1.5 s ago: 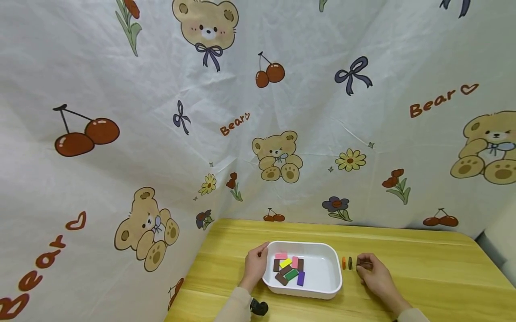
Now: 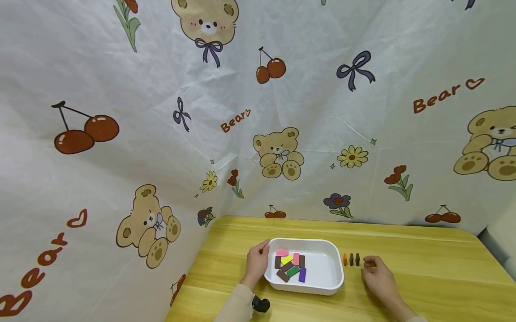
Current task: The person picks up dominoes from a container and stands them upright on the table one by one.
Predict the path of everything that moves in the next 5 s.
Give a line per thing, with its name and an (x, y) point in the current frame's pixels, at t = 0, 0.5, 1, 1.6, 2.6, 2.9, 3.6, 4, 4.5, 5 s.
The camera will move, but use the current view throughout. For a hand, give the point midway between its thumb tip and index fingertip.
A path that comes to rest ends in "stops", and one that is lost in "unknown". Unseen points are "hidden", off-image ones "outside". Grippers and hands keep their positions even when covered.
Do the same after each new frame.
right hand: (369, 265) (361, 261) (345, 258) (333, 256) (307, 262) (307, 269) (310, 272) (313, 269) (306, 272) (308, 274)

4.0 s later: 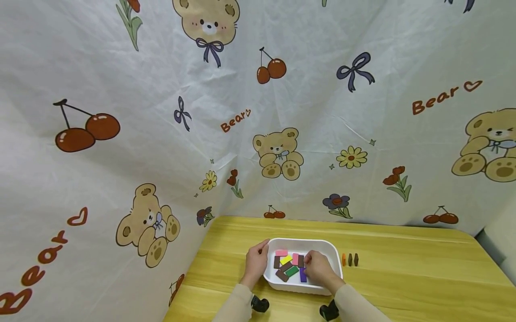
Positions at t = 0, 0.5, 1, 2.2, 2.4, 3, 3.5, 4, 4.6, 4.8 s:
purple domino: (303, 276) (304, 278) (305, 272) (304, 266) (303, 264) (304, 259) (310, 259) (317, 259) (331, 257) (337, 257)
right hand: (312, 269) (305, 272) (307, 274) (306, 270) (305, 267) (305, 262) (312, 263) (320, 264) (333, 261) (338, 261)

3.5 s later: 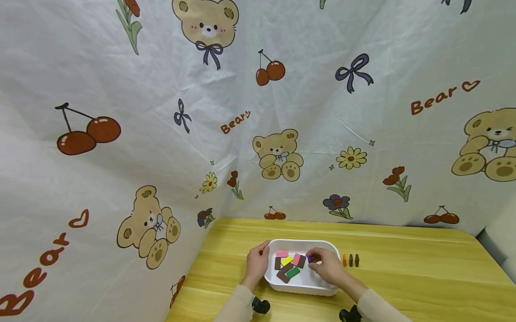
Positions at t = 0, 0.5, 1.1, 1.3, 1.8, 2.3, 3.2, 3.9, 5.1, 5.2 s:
purple domino: (310, 259) (318, 260) (331, 257) (337, 257) (344, 258) (354, 268) (365, 269) (365, 262) stops
right hand: (312, 264) (320, 265) (333, 261) (339, 261) (346, 260) (357, 269) (368, 270) (369, 263) stops

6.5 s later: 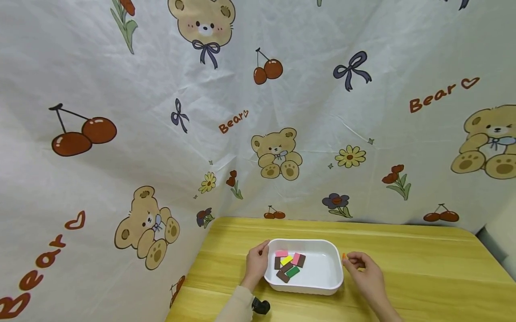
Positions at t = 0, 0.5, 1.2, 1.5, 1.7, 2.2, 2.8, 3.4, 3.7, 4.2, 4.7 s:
right hand: (350, 259) (333, 256) (319, 258) (318, 259) (316, 259) (314, 259) (310, 260) stops

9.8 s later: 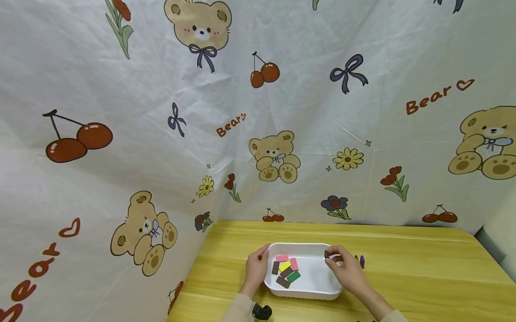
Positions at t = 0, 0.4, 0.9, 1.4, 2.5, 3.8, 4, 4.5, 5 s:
brown domino: (327, 254) (344, 253) (363, 256) (370, 260) stops
right hand: (330, 258) (346, 254) (365, 257) (371, 262) (374, 263) (376, 262) (377, 262) (372, 260) (354, 260)

